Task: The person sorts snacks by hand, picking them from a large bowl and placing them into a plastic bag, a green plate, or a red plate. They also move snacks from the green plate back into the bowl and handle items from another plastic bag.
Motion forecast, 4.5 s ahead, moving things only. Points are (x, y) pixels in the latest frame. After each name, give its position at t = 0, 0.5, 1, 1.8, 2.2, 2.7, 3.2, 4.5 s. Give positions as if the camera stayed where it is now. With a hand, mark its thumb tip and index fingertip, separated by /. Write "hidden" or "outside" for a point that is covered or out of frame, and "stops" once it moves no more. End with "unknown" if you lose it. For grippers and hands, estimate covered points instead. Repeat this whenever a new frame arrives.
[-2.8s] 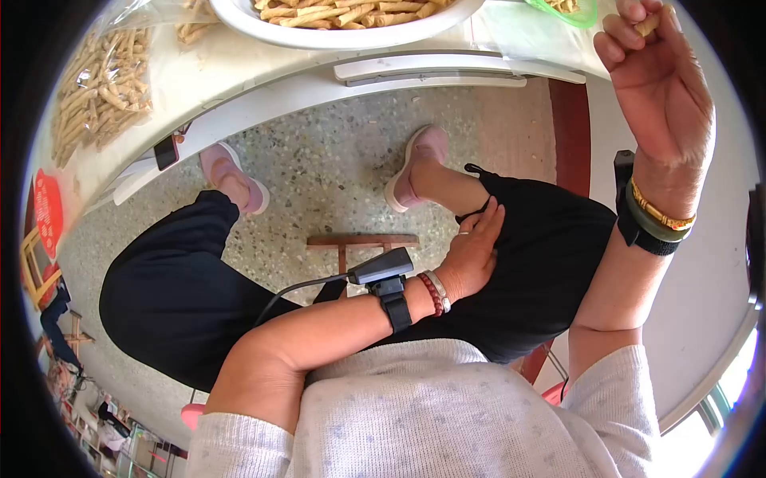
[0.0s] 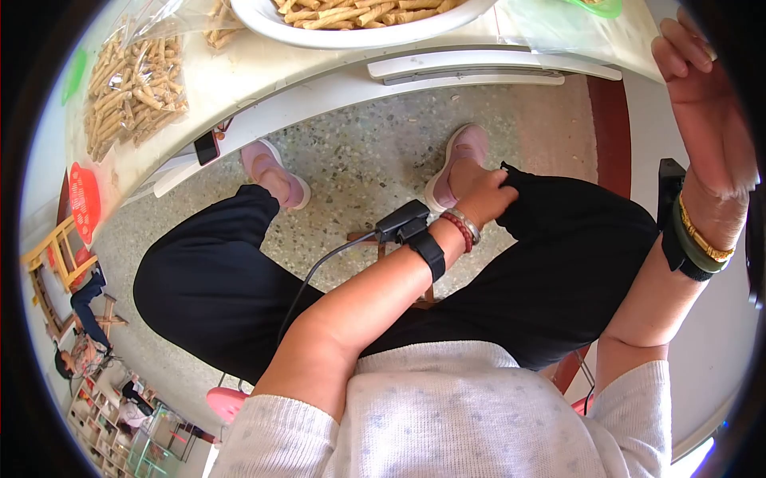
clear zip bag with few snacks: (221, 23) (221, 23) (221, 23) (221, 23) (221, 23) (221, 23) outside outside
left hand: (511, 193)/(508, 190) (507, 189)/(508, 189) (432, 176)/(433, 181) unknown

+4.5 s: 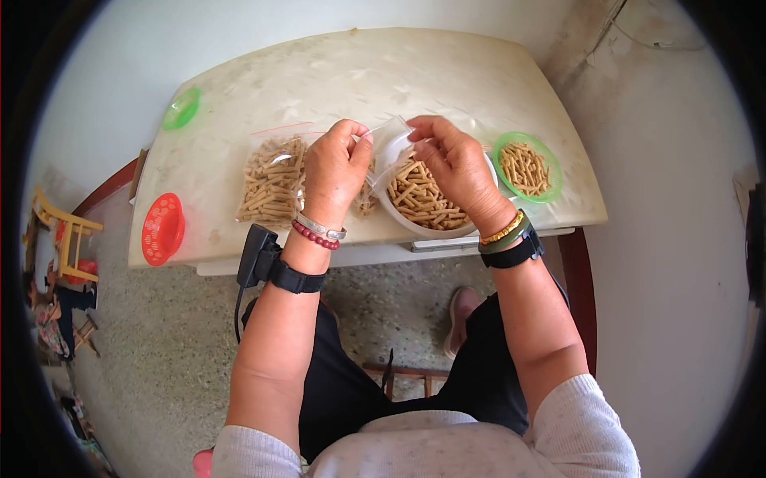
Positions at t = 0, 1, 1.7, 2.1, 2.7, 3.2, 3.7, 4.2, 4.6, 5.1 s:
bent tan snack stick: hidden hidden (441, 164) (418, 178) (413, 181) (417, 178) (524, 147) hidden hidden hidden
left hand: (370, 140)/(363, 138) (455, 270)/(458, 264) (429, 218)/(432, 215) (419, 196)/(427, 203) (407, 191)/(414, 201) (411, 196)/(420, 203) (416, 225)/(417, 230) (298, 271)/(296, 276) (268, 282)/(273, 300) (297, 276)/(296, 289)
right hand: (421, 143)/(416, 130) (467, 173)/(465, 176) (447, 152)/(441, 155) (426, 168)/(419, 167) (418, 180)/(410, 179) (419, 185)/(411, 182) (525, 150)/(526, 151) (567, 158)/(558, 155) (548, 170)/(539, 169) (480, 181)/(475, 177)

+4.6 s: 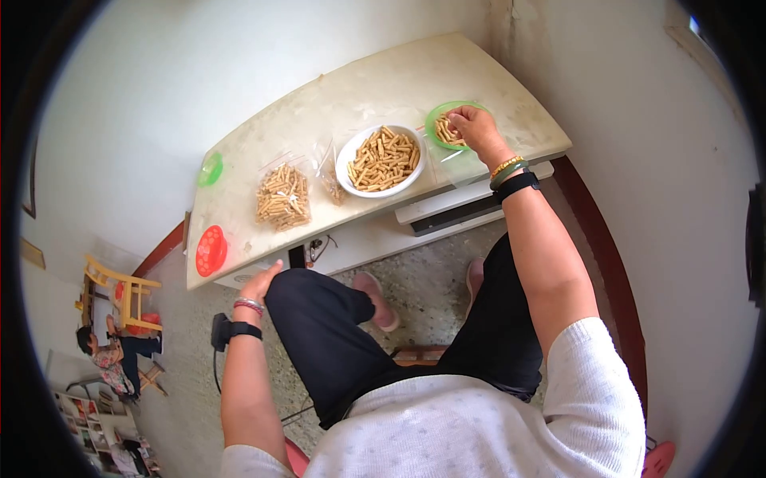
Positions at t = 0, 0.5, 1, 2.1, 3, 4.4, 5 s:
left hand: (279, 259)/(286, 274) (297, 250)/(301, 263) (295, 253)/(299, 267) (302, 255)/(301, 262) (299, 251)/(298, 262) (295, 312)/(311, 303) (295, 308)/(307, 299)
right hand: (448, 115)/(446, 119) (400, 146)/(398, 145) (399, 155)/(397, 155) (379, 137)/(376, 138) (374, 147)/(373, 145) (370, 148)/(370, 146) (368, 145)/(367, 145)

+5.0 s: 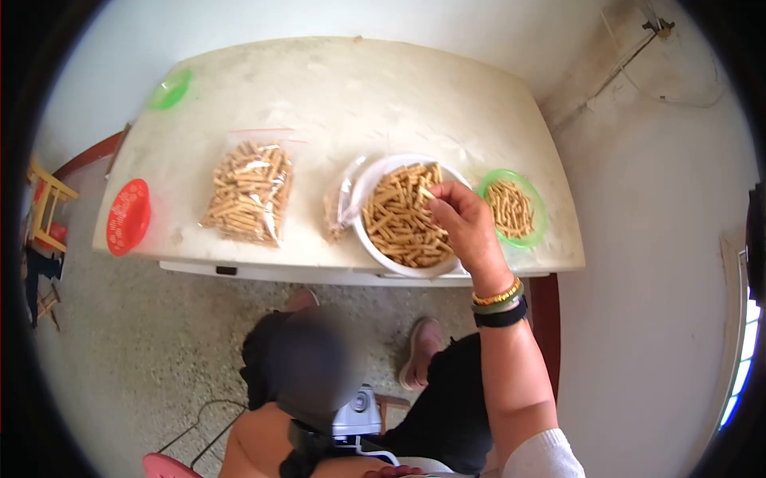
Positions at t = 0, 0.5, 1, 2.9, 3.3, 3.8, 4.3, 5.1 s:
tan snack stick: (429, 195) (431, 195) (437, 193) (460, 193) (455, 190) (463, 191) stops
right hand: (431, 201)/(427, 198) (436, 202)/(432, 197) (441, 201)/(437, 197) (464, 199)/(457, 199) (461, 199)/(455, 197) (466, 199)/(460, 196) stops

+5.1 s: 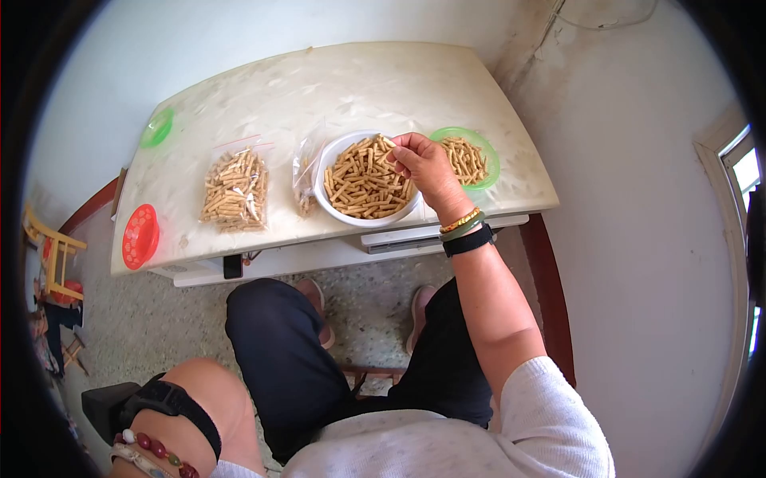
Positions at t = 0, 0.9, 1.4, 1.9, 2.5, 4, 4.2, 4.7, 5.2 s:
clear zip bag with few snacks: (306, 174) (306, 174) (306, 174) (304, 171) (307, 143) (291, 149) stops
tan snack stick: (390, 142) (391, 141) (383, 142) (326, 125) hidden hidden hidden hidden hidden
right hand: (393, 148)/(389, 148) (395, 145)/(389, 148) (387, 142)/(385, 147) (328, 125)/(331, 123) (350, 128)/(348, 123) (365, 157)/(358, 153) (373, 154)/(366, 146) (374, 154)/(369, 141) (374, 151)/(372, 144)

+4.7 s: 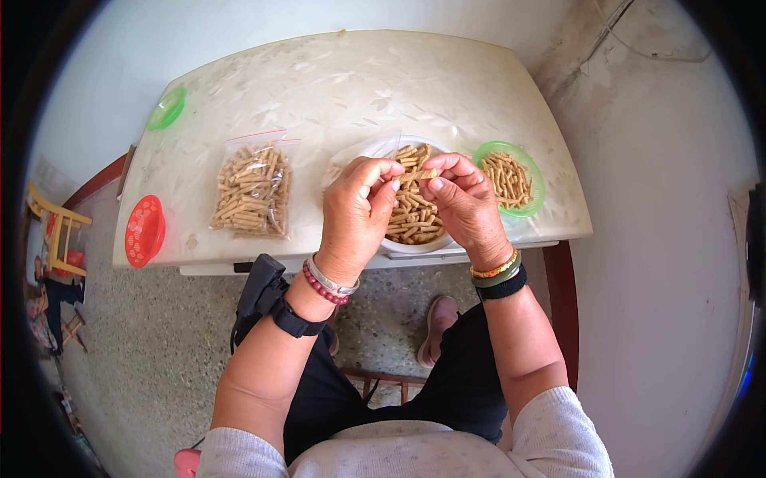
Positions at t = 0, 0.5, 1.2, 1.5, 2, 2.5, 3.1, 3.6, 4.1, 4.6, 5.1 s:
clear zip bag with few snacks: (339, 168) (339, 168) (339, 168) (339, 168) (352, 165) (348, 173) (323, 169) (334, 168) (339, 163) stops
tan snack stick: (418, 176) (420, 176) (433, 160) (433, 159) (412, 163) (377, 150) hidden hidden hidden hidden hidden
left hand: (392, 183)/(396, 170) (398, 184)/(403, 174) (371, 163)/(365, 157) (380, 173)/(364, 159) (337, 154)/(339, 145) (348, 151)/(354, 154) (305, 131)/(312, 135) (320, 138)/(324, 140) (321, 144)/(320, 133) (465, 320)/(464, 313) (456, 290)/(457, 285)
right hand: (434, 182)/(429, 165) (433, 177)/(431, 168) (440, 162)/(434, 160) (439, 158)/(435, 159) (417, 173)/(419, 158) (381, 156)/(387, 143) (352, 159)/(349, 145) (373, 153)/(363, 134) (467, 146)/(467, 133) (446, 172)/(446, 165) (434, 177)/(437, 171)

